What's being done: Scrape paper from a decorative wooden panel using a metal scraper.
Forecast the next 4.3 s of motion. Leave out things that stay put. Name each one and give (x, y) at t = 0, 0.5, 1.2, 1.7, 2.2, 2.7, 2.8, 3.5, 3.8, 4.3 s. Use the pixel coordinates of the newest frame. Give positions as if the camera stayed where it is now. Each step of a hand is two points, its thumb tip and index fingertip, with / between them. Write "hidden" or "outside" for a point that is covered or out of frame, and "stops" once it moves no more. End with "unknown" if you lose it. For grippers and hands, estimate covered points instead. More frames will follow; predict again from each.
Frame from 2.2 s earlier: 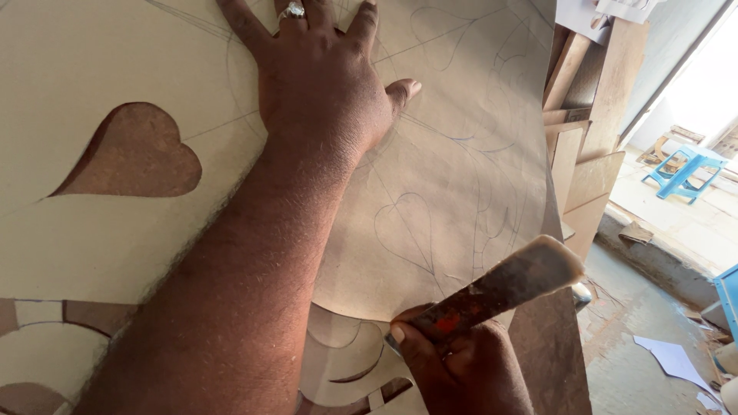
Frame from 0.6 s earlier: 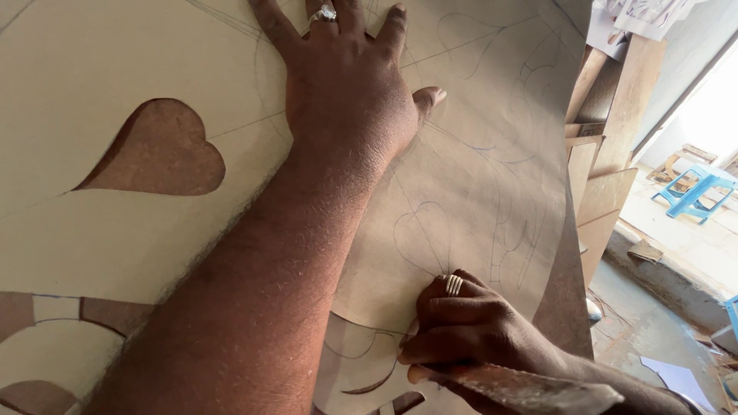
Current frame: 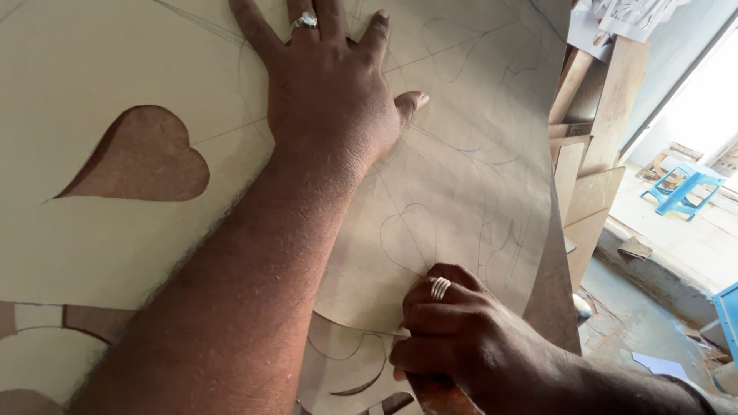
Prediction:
flat metal scraper blade: (441, 394) (525, 334) (521, 334) (511, 322) (501, 324) (521, 346) (519, 336) (496, 323) (509, 329) (518, 337)
right hand: (411, 378)/(410, 372) (421, 351)/(419, 337) (424, 346)/(421, 337) (422, 333)/(427, 326) (415, 352)/(421, 346) (429, 355)/(425, 345) (425, 352)/(425, 341) (395, 359)/(398, 356) (391, 351)/(396, 346) (389, 343)/(393, 337)

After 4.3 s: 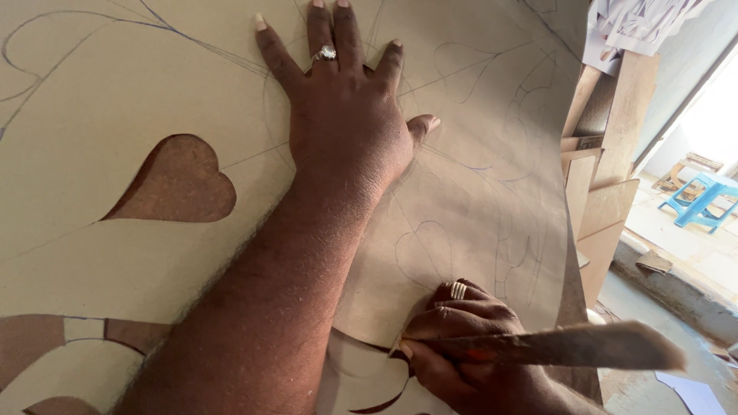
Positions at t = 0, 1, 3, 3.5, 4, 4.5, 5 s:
flat metal scraper blade: (536, 347) (405, 390) hidden hidden (426, 343) (485, 334) (489, 342)
large round brown paper stencil: (354, 121) (354, 121) (354, 121) (353, 126) (351, 134) (368, 154) (371, 159)
left hand: (429, 119)/(391, 39) (429, 120)/(392, 39) (435, 122)/(399, 43) (425, 127)/(392, 56) (413, 130)/(383, 64) (404, 145)/(376, 90) (410, 149)/(386, 91)
right hand: (405, 352)/(410, 346) (398, 347)/(390, 313) unknown

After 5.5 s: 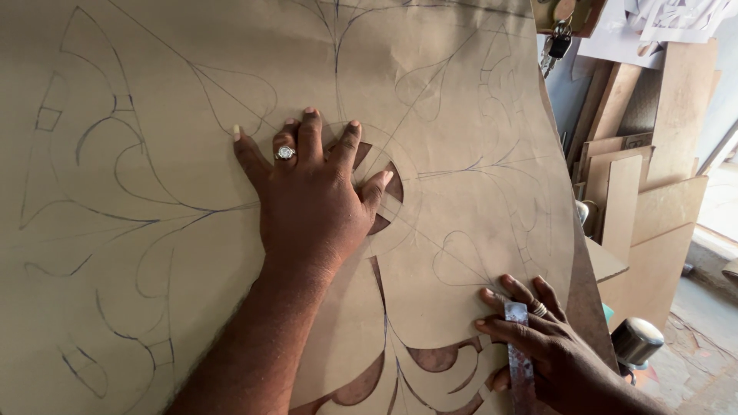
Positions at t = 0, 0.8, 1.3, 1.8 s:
flat metal scraper blade: (520, 355) (454, 211) (414, 125) (406, 142)
large round brown paper stencil: (355, 189) (346, 205) (346, 224) (349, 230)
left hand: (381, 175)/(347, 127) (382, 208)/(361, 142) (380, 225)/(371, 158) (376, 227)/(363, 168)

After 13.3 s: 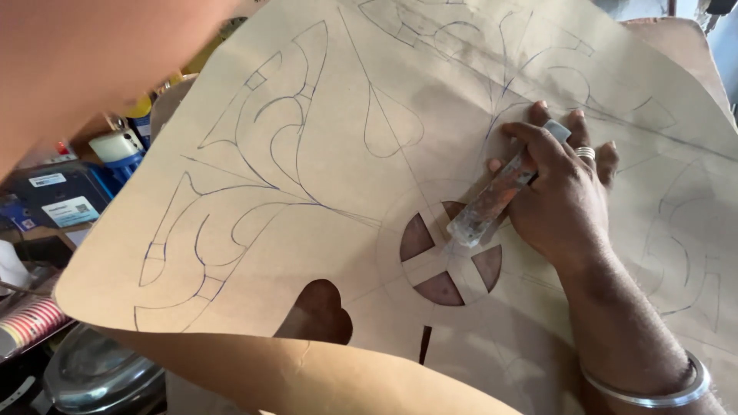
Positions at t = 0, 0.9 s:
left hand: (93, 82)/(83, 60) (435, 145)/(405, 117)

